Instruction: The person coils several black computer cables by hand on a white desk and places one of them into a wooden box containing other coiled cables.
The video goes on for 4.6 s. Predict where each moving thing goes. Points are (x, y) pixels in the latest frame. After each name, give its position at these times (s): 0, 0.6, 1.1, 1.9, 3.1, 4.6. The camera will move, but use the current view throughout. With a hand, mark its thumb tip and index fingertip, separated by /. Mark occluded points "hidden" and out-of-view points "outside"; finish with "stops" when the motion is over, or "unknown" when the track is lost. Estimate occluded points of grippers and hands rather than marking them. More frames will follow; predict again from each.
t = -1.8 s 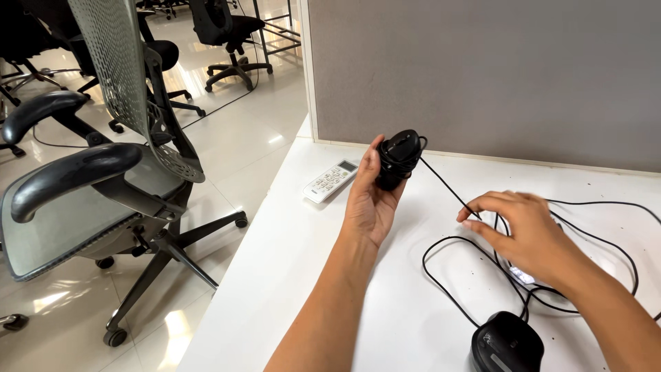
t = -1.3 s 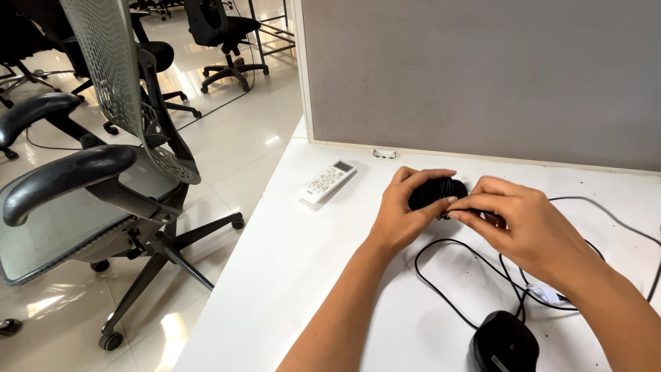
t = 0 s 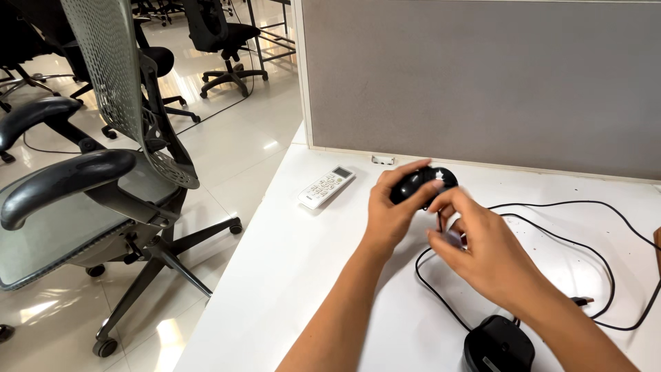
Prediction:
black wired mouse: (423, 186) (458, 231) (456, 226) (467, 240) (426, 200) (441, 211)
left hand: (438, 186)/(430, 164) (459, 220)/(449, 202) (439, 195)/(452, 217) (448, 253)/(452, 216) (413, 196)/(448, 205) (439, 185)/(457, 194)
right hand: (426, 233)/(434, 217) (463, 204)/(456, 196) (461, 236)/(444, 204) (474, 197)/(478, 255) (462, 207)/(450, 191) (454, 204)/(462, 212)

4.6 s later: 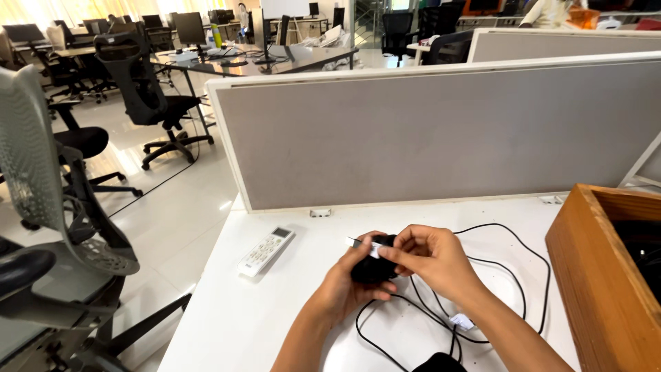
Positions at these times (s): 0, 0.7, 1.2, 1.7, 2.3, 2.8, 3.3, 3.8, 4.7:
left hand: (367, 236)/(388, 239) (363, 234)/(384, 237) (356, 235)/(388, 238) (354, 233)/(386, 236) (354, 234)/(383, 233) (352, 234)/(381, 230) (354, 234)/(379, 234) (363, 237)/(378, 236) (367, 239)/(380, 236)
right hand: (384, 251)/(394, 256) (384, 257)/(379, 239) (391, 268)/(378, 259) (377, 277)/(372, 266) (371, 276)/(374, 270) (373, 283)/(369, 276) (381, 251)/(382, 251) (398, 252)/(401, 249) (403, 256)/(417, 254)

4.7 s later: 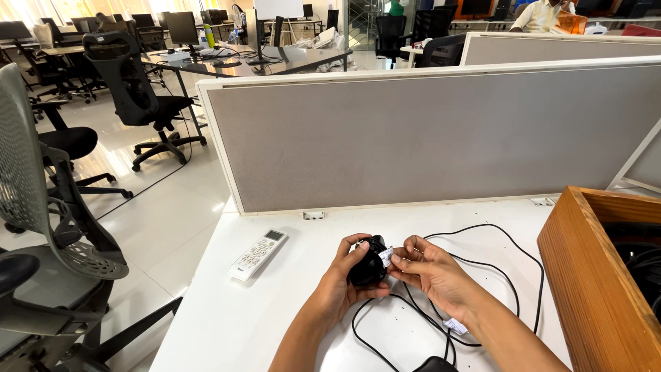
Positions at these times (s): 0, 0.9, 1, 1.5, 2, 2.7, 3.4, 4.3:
black wired mouse: (368, 261) (367, 254) (369, 252) (370, 255) (380, 254) (370, 254) (370, 261) (372, 260)
left hand: (361, 242)/(373, 239) (377, 250)/(369, 236) (383, 254)/(372, 236) (386, 280)/(374, 235) (382, 274)/(378, 234) (369, 254)/(371, 231) (367, 264)/(375, 241) (370, 261)/(373, 239)
right hand: (396, 258)/(410, 256) (401, 253)/(399, 250) (400, 248)/(392, 249) (387, 259)/(382, 252) (401, 240)/(408, 242) (389, 260)/(386, 247) (394, 259)/(388, 249) (400, 253)/(395, 244)

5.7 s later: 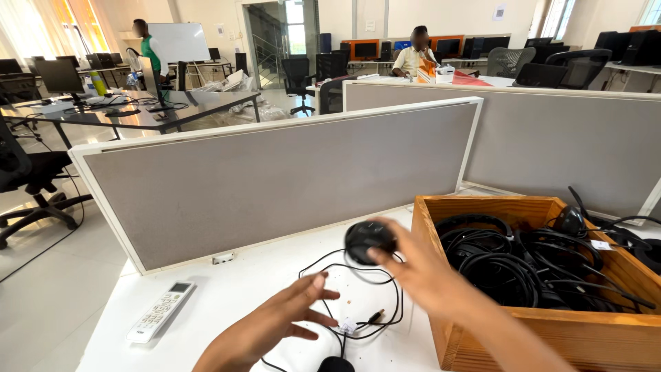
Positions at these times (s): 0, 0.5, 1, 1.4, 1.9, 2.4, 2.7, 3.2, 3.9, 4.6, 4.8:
black wired mouse: (370, 243) (497, 181) (504, 221) (499, 221) (499, 221) (499, 221) (499, 221) (499, 221) hidden hidden hidden
left hand: (318, 273)/(322, 280) (325, 345)/(310, 327) outside/(307, 362) (373, 366)/(321, 341) (332, 311)/(332, 309) (313, 302)/(315, 305) (314, 300)/(315, 304) (317, 301)/(318, 306) (323, 309)/(320, 308) stops
right hand: (373, 252)/(373, 225) (497, 183)/(508, 161) (525, 226)/(516, 201) (513, 227)/(525, 201) (345, 312)/(339, 300) (334, 314)/(328, 313) (334, 315)/(328, 312) (336, 319)/(327, 311) (345, 320)/(339, 319) (347, 322)/(342, 321) (370, 294)/(366, 294)

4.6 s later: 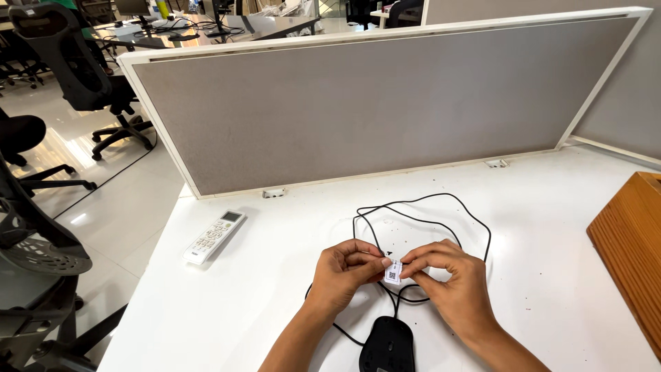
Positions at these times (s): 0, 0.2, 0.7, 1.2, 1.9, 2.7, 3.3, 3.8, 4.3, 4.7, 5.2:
black wired mouse: (388, 347) (388, 347) (380, 349) (355, 285) (321, 270) (346, 302) (344, 256) (373, 274) (392, 281) (358, 240) (360, 251)
left hand: (384, 260)/(380, 258) (385, 255)/(382, 257) (401, 371)/(367, 318) (356, 262)/(390, 256) (309, 245)/(358, 213) (362, 265)/(378, 282) (347, 245)/(333, 235) (379, 248)/(382, 252) (393, 277)/(389, 252) (357, 236)/(349, 225) (376, 260)/(359, 230)
right hand: (408, 276)/(402, 274) (440, 250)/(434, 249) (477, 227)/(486, 209) (423, 254)/(424, 208) (430, 262)/(436, 253) (400, 277)/(398, 287) (389, 301)/(380, 285) (387, 291)/(389, 285) (418, 254)/(402, 244) (389, 284)/(376, 266) (390, 306)/(384, 288)

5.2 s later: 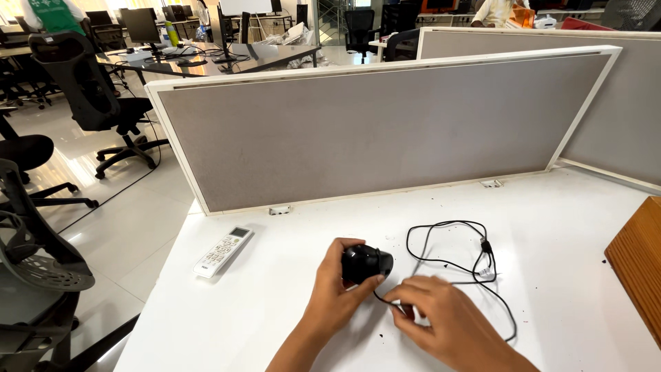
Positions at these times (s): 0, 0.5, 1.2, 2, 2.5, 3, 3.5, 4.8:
black wired mouse: (367, 265) (393, 294) (389, 272) (365, 259) (376, 283) (396, 297) (391, 286) (328, 241)
left hand: (380, 275)/(364, 246) (391, 297)/(396, 268) (385, 267)/(382, 249) (381, 271)/(367, 244) (385, 295)/(384, 267) (382, 278)/(395, 270) (378, 274)/(385, 258) (317, 236)/(324, 230)
right hand: (394, 319)/(389, 302) (411, 281)/(404, 272) (408, 282)/(396, 289) (391, 317)/(386, 297) (406, 287)/(398, 281) (414, 278)/(409, 271) (411, 281)/(402, 262) (545, 262)/(521, 237)

